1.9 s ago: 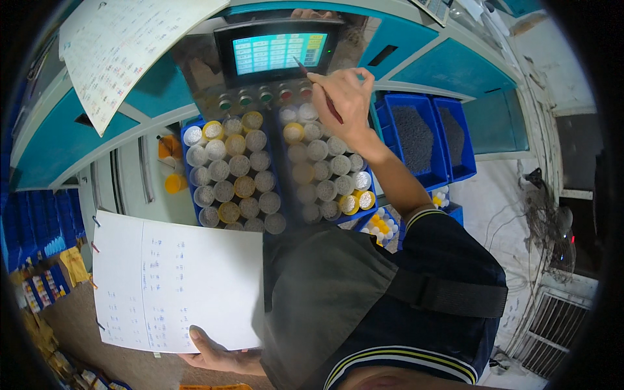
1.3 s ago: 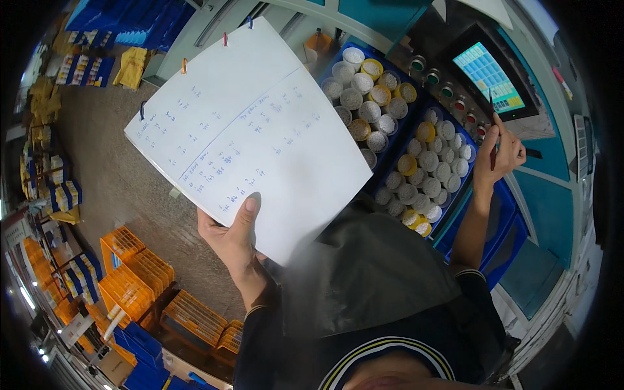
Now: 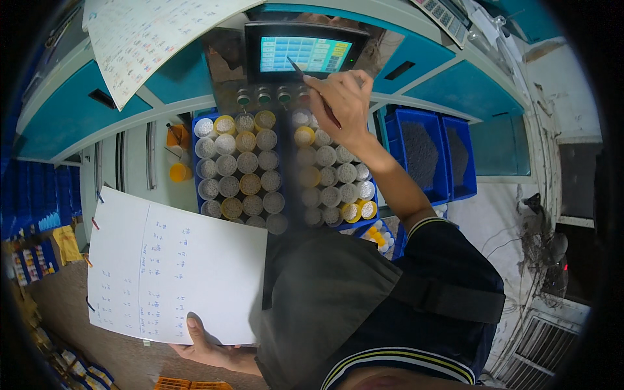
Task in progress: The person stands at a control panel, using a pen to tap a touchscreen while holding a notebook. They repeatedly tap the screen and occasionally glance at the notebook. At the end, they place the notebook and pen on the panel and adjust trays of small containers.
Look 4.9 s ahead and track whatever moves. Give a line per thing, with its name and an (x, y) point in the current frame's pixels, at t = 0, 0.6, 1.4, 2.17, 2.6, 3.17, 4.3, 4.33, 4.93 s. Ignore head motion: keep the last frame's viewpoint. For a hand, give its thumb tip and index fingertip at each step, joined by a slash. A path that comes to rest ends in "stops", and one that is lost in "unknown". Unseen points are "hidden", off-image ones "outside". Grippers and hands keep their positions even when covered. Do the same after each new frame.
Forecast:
dark red pen: (313, 87) (326, 96) (363, 91) (350, 98) (352, 97) (313, 92) (329, 88) (331, 91) (297, 91)
right hand: (311, 91)/(308, 80) (326, 96)/(321, 84) (355, 89)/(350, 76) (346, 94)/(343, 84) (350, 95)/(346, 86) (312, 97)/(310, 85) (329, 89)/(325, 80) (330, 90)/(326, 81) (292, 94)/(290, 80)

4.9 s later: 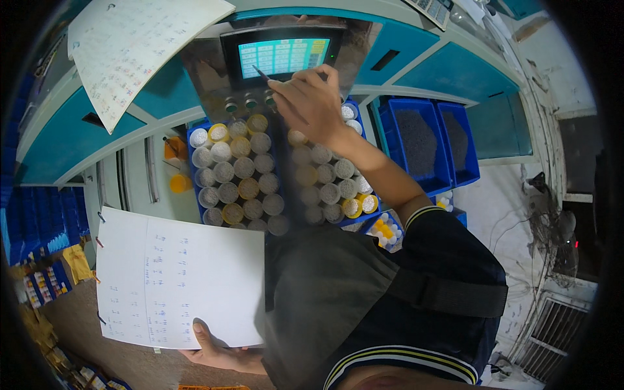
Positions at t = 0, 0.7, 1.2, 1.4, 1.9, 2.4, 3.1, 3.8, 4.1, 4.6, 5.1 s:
dark red pen: (280, 94) (304, 88) (304, 85) (311, 95) (328, 99) (326, 87) (314, 89) (315, 94) (320, 98) (330, 98) (321, 88)
left hand: (189, 321)/(176, 323) (195, 321)/(179, 322) (194, 321)/(178, 323) (194, 321)/(175, 324) (196, 321)/(175, 320) (201, 317)/(182, 316) (196, 321)/(177, 320) (195, 323)/(177, 324) (195, 322)/(176, 323) (197, 319)/(178, 319) (204, 319)/(182, 319)
right hand: (275, 97)/(272, 83) (302, 90)/(298, 79) (303, 87)/(300, 77) (309, 95)/(304, 87) (321, 96)/(314, 86) (321, 85)/(315, 76) (312, 88)/(305, 76) (313, 96)/(309, 84) (317, 97)/(312, 87) (326, 97)/(319, 87) (313, 86)/(309, 76)

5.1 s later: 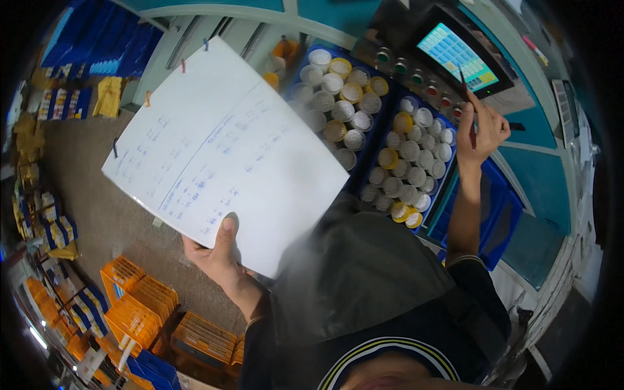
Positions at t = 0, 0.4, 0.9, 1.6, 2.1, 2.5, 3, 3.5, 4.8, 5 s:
dark red pen: (469, 106) (469, 103) (458, 93) (463, 115) (485, 119) (485, 121) (474, 122) (448, 93) (461, 111) (442, 88)
left hand: (226, 218)/(196, 203) (214, 215)/(187, 202) (213, 211)/(189, 205) (222, 215)/(189, 203) (220, 216)/(188, 203) (211, 211)/(183, 202) stops
right hand: (465, 100)/(468, 91) (467, 100)/(472, 89) (455, 95)/(460, 84) (459, 108)/(461, 96) (482, 114)/(482, 101) (485, 117)/(489, 108) (473, 120)/(476, 111) (443, 95)/(447, 83) (458, 108)/(462, 99) (436, 90)/(440, 79)

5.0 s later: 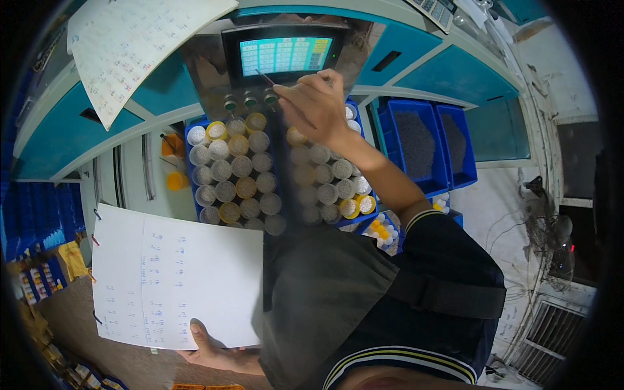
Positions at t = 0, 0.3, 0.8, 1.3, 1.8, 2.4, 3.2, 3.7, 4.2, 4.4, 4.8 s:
dark red pen: (286, 96) (303, 93) (321, 82) (316, 95) (285, 101) (316, 81) (305, 85) (307, 99) (318, 87) (323, 82) (319, 91)
right hand: (282, 102)/(278, 90) (299, 94)/(295, 84) (317, 82)/(313, 71) (313, 96)/(309, 87) (281, 107)/(278, 95) (314, 79)/(309, 67) (304, 87)/(301, 77) (305, 101)/(301, 92) (316, 88)/(312, 77) (320, 83)/(316, 72) (317, 90)/(313, 80)

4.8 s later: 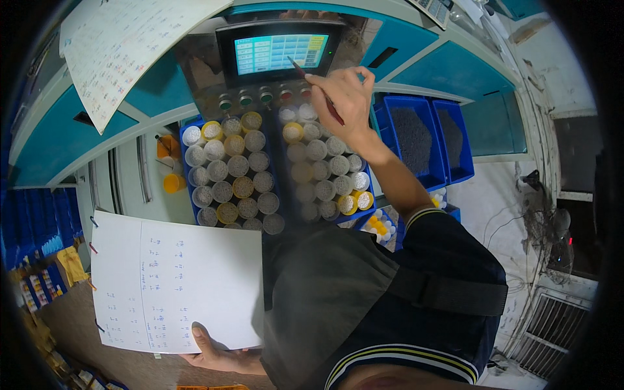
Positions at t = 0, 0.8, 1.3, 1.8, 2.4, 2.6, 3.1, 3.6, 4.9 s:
dark red pen: (316, 89) (311, 97) (333, 80) (339, 90) (319, 94) (307, 83) (293, 78) (300, 84) (316, 97)
right hand: (313, 87)/(309, 78) (306, 100)/(304, 91) (330, 80)/(326, 69) (336, 89)/(334, 80) (316, 94)/(313, 85) (304, 86)/(301, 74) (287, 82)/(285, 69) (297, 85)/(292, 77) (312, 97)/(309, 87)

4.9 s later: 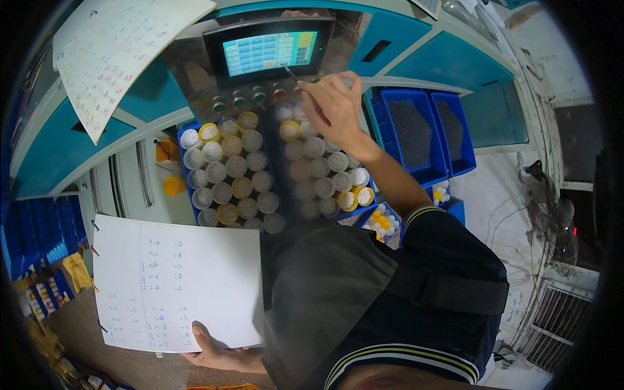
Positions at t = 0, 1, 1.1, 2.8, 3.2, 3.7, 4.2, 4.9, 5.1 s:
dark red pen: (308, 95) (306, 94) (307, 94) (323, 88) (330, 82) (310, 74) (324, 71) (306, 89) (304, 90)
right hand: (304, 95)/(300, 85) (300, 96)/(296, 87) (303, 95)/(300, 86) (314, 88)/(310, 78) (327, 80)/(324, 70) (306, 73)/(304, 64) (322, 68)/(315, 58) (303, 88)/(299, 79) (301, 90)/(298, 82)

